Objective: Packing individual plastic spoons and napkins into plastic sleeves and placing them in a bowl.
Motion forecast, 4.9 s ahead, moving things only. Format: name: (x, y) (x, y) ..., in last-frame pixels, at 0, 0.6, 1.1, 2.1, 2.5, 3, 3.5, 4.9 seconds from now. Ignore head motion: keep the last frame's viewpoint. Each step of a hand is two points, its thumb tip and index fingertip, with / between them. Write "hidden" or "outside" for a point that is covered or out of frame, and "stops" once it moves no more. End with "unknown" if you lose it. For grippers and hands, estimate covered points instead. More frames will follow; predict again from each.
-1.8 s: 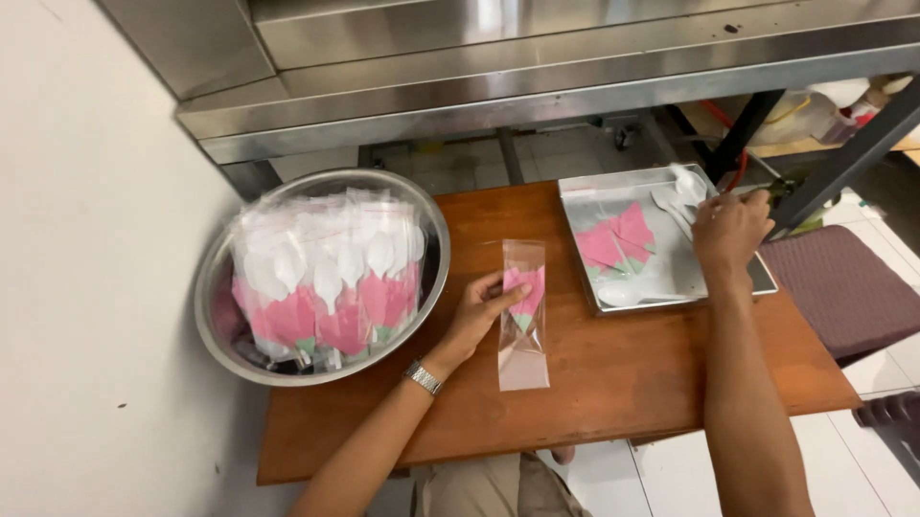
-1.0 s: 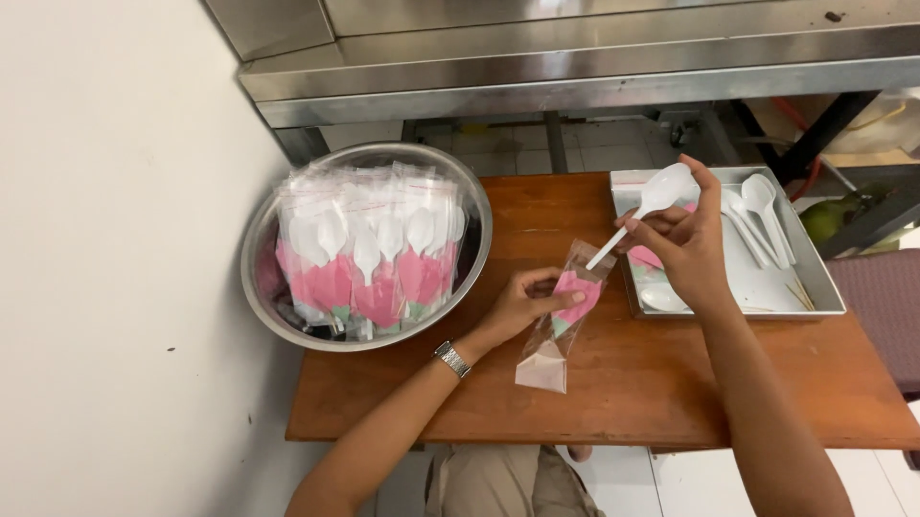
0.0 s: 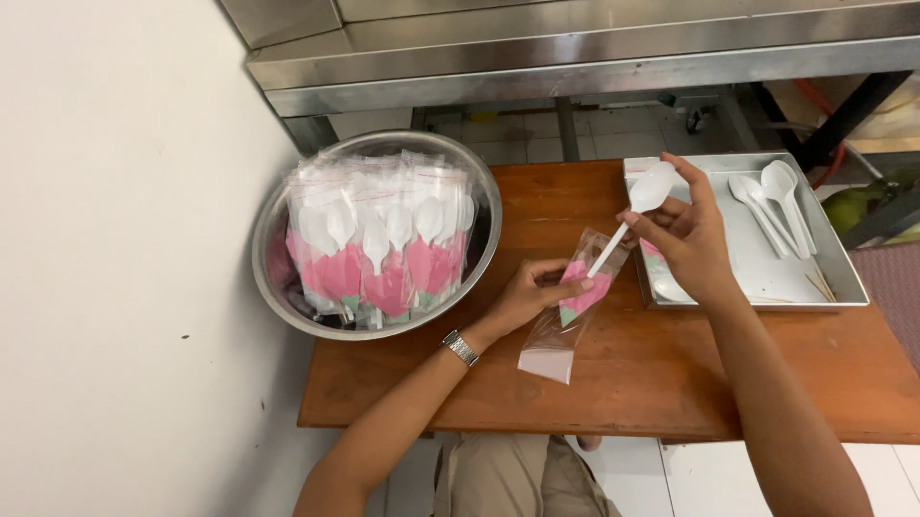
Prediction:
clear plastic sleeve with pink napkin: (574, 304) (568, 305) (558, 299) (561, 310) (466, 272) (332, 250) (333, 243) (333, 243)
white plastic spoon: (635, 214) (603, 234) (587, 252) (576, 299) (474, 250) (395, 241) (341, 235) (341, 235)
left hand: (591, 287)/(589, 277) (583, 272)/(589, 275) (581, 281)/(582, 264) (582, 294)/(588, 270) (479, 226)/(477, 196) (395, 234)/(383, 196) (602, 333)/(605, 322) (593, 314)/(596, 306)
right hand: (632, 221)/(665, 156) (602, 242)/(618, 178) (596, 250)/(598, 209) (642, 203)/(616, 219) (643, 200)/(618, 225) (737, 166)/(698, 187) (728, 219)/(732, 217) (685, 224)/(696, 222)

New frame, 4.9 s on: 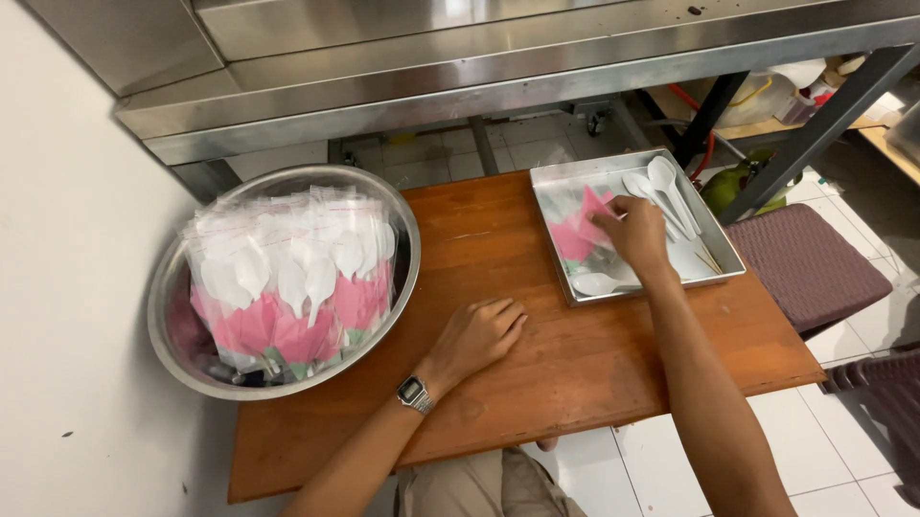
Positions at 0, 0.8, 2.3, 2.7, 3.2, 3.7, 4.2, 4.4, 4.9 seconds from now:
clear plastic sleeve with pink napkin: (597, 215) (477, 283) (494, 298) (477, 292) (478, 294) (481, 301) (492, 312) stops
white plastic spoon: hidden hidden (588, 174) (558, 195) (565, 196) (578, 190) (568, 193) (557, 199) (525, 235)
left hand: (522, 322)/(525, 313) (497, 256)/(504, 275) (507, 284)/(504, 264) (489, 259)/(503, 267) (474, 252)/(505, 261) (470, 248)/(511, 250) (517, 292)/(516, 286) stops
right hand: (593, 223)/(602, 219) (566, 196)/(571, 192) (571, 202)/(595, 182) (550, 219)/(583, 157) (554, 215)/(601, 151) (571, 195)/(613, 149) (561, 203)/(603, 151) (550, 213)/(596, 153) (529, 236)/(538, 183)

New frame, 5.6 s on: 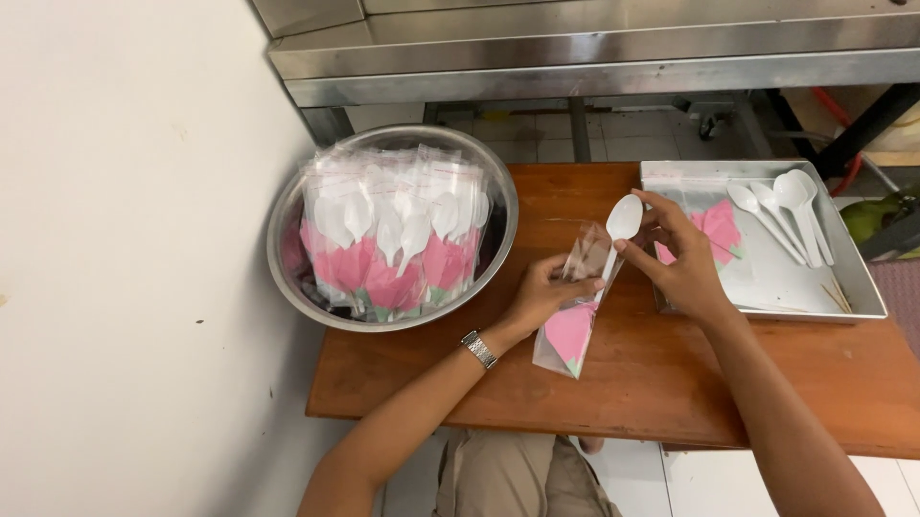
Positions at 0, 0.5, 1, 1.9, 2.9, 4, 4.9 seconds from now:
white plastic spoon: (615, 244) (606, 277) (614, 266) (584, 298) (570, 289) (584, 295) (573, 300)
left hand: (600, 286)/(592, 270) (604, 282)/(599, 267) (599, 280)/(602, 259) (590, 271)/(591, 258) (571, 255)/(565, 251) (577, 263)/(584, 245) (594, 275)/(580, 255)
right hand: (620, 246)/(636, 193) (619, 239)/(624, 227) (634, 221)/(644, 223) (656, 220)/(649, 231) (805, 225)/(812, 226) (830, 253)/(837, 251) (606, 229)/(608, 207)

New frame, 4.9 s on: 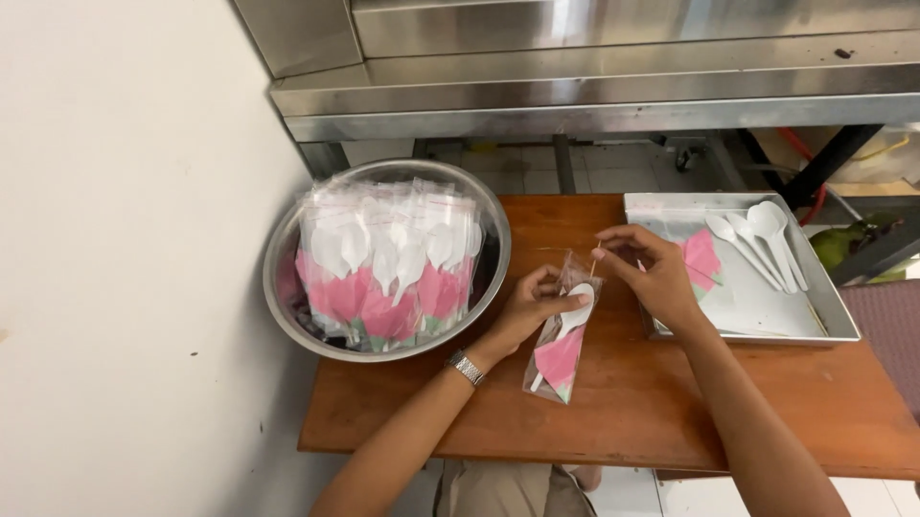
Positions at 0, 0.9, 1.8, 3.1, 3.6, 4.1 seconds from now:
clear plastic sleeve with pink napkin: (562, 329) (560, 330) (580, 300) (385, 263) (389, 268) (389, 268)
white plastic spoon: (566, 325) (559, 326) (579, 300) hidden (391, 274) (391, 274)
left hand: (586, 300)/(572, 281) (577, 289)/(573, 276) (574, 286)/(582, 266) (397, 232)/(398, 228) (375, 238)/(367, 222) (445, 255)/(434, 244)
right hand: (597, 256)/(598, 235) (594, 262)/(581, 282) (690, 208)/(657, 239) (648, 221)/(627, 255) (648, 221)/(627, 257) (745, 193)/(707, 224)

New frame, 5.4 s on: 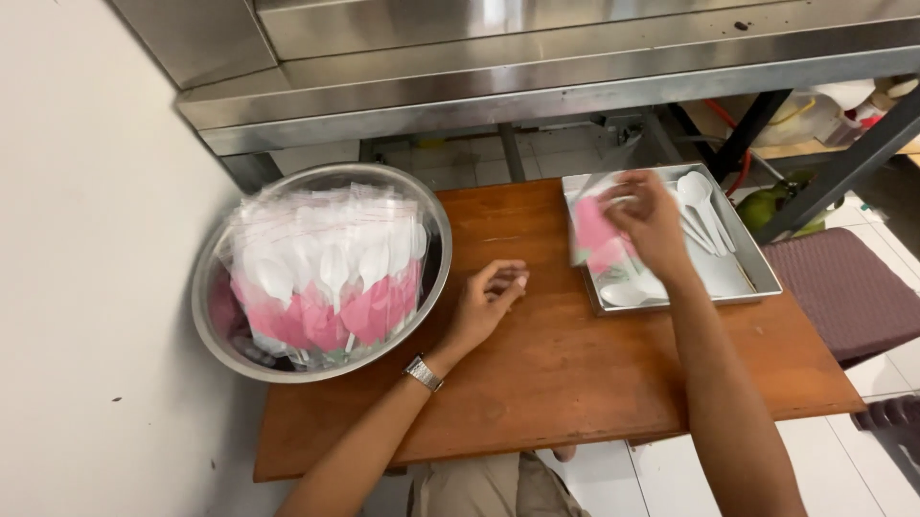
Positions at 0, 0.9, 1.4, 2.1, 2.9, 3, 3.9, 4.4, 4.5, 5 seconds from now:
clear plastic sleeve with pink napkin: (597, 223) (508, 288) (511, 290) (521, 298) (525, 301) (526, 303) (523, 308) (520, 304) (518, 308) (509, 303)
white plastic spoon: hidden (660, 209) (678, 203) (594, 185) (552, 245) (549, 258) (522, 298) (535, 303) (529, 303) (517, 296)
left hand: (524, 282)/(526, 268) (510, 272)/(512, 265) (516, 282)/(517, 272) (534, 289)/(525, 272) (537, 288)/(537, 277) (534, 288)/(536, 278) (526, 290)/(537, 278) (509, 257)/(547, 277) (541, 280)/(547, 285) (533, 283)/(532, 292)
right hand: (605, 215)/(616, 179) (672, 224)/(673, 214) (692, 225)/(676, 219) (591, 197)/(601, 191) (567, 217)/(576, 205) (562, 228)/(563, 200) (554, 236)/(528, 258) (526, 264)/(523, 245) (524, 264)/(520, 243) (726, 252)/(735, 254)

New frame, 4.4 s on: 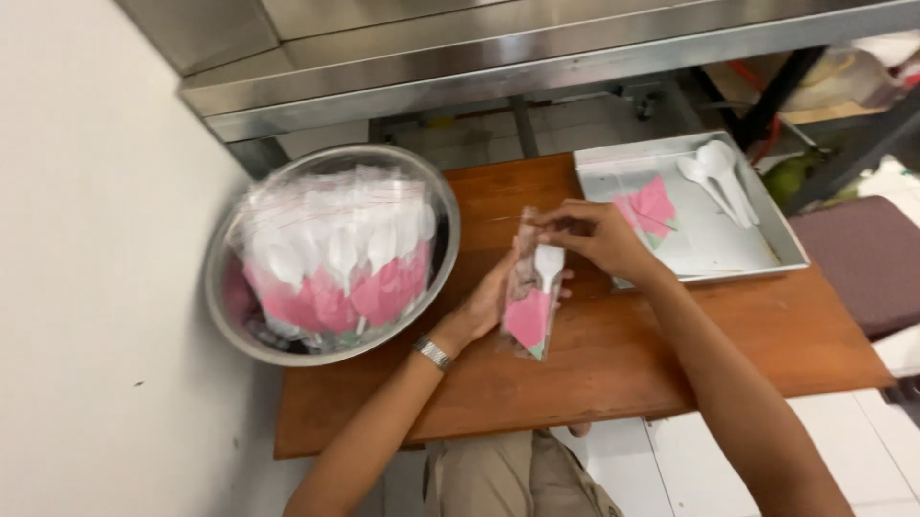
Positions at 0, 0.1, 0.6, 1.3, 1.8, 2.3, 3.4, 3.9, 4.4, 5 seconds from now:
clear plastic sleeve with pink napkin: (532, 284) (530, 288) (521, 283) (518, 285) (512, 278) (518, 286) (536, 236) (537, 249) (371, 254) (281, 271)
white plastic spoon: (548, 283) (541, 283) (529, 276) (528, 277) (516, 265) (524, 268) (529, 242) (532, 257) (363, 249) hidden
wooden toothpick: hidden hidden hidden hidden (616, 202) (538, 219) hidden hidden hidden hidden
left hand: (520, 236)/(560, 256) (553, 259)/(559, 264) (546, 263)/(544, 271) (545, 265)/(544, 267) (537, 261)/(519, 242) (547, 268)/(529, 242) (525, 258)/(517, 219) (530, 263)/(526, 245) (365, 262)/(355, 234) (276, 289)/(279, 280)
right hand: (538, 243)/(535, 224) (536, 243)/(531, 221) (753, 225)/(763, 227) (757, 249)/(770, 242) (629, 200)/(622, 174) (540, 224)/(536, 203) (553, 228)/(549, 226) (551, 241)/(548, 225) (611, 168)/(589, 195) (595, 172)/(579, 196)

